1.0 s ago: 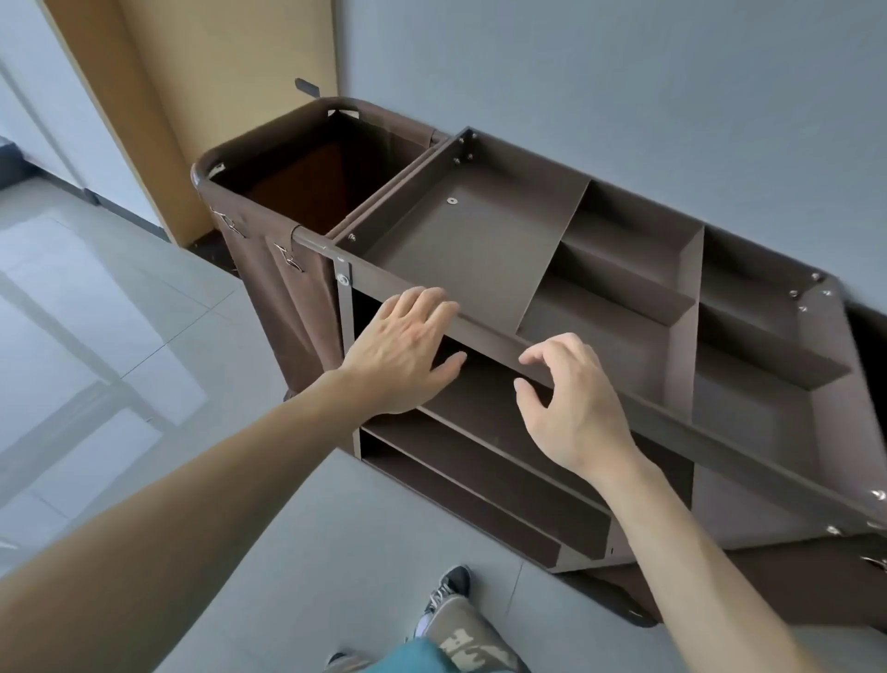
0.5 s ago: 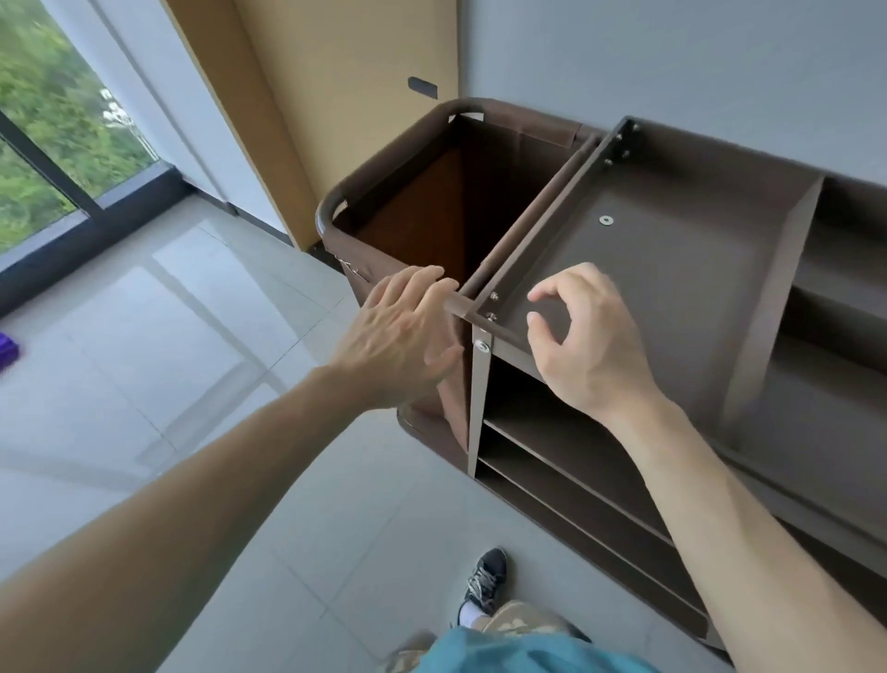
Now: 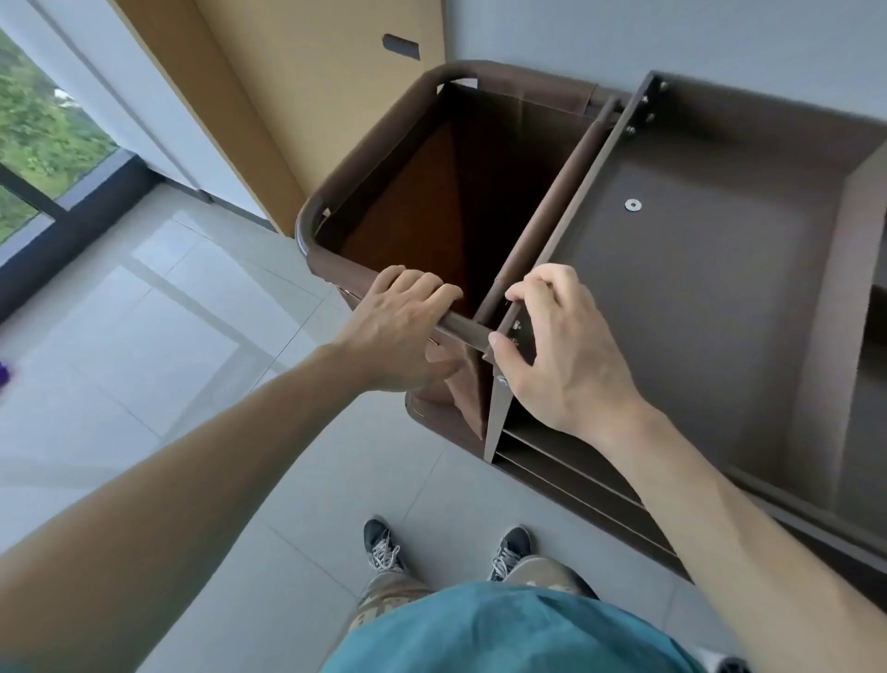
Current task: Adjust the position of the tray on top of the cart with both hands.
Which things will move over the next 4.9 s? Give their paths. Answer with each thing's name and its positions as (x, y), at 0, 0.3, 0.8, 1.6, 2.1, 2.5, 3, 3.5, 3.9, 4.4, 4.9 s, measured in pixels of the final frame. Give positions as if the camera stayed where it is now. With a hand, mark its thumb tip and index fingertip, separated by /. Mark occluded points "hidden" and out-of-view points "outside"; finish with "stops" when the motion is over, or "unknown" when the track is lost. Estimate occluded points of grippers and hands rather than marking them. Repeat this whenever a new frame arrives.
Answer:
brown housekeeping cart: (693, 305) (673, 302) (587, 311) (582, 305) (596, 298) (585, 299) (575, 289) (596, 300) (598, 303) (594, 307) (626, 324)
left hand: (466, 362)/(457, 301) (472, 341)/(433, 323) (435, 321)/(408, 304) (439, 324)/(403, 305) (442, 322)/(409, 305) (441, 322)/(407, 304) (440, 316)/(411, 300) (452, 324)/(417, 301) (450, 323)/(415, 302) (445, 318)/(425, 301) (443, 319)/(434, 295)
right hand: (494, 333)/(513, 299) (496, 322)/(507, 297) (489, 327)/(515, 290) (497, 323)/(522, 289) (493, 327)/(515, 286) (495, 323)/(519, 287) (500, 321)/(520, 285) (498, 319)/(522, 283) (497, 317)/(522, 281) (498, 317)/(525, 285) (488, 321)/(517, 282)

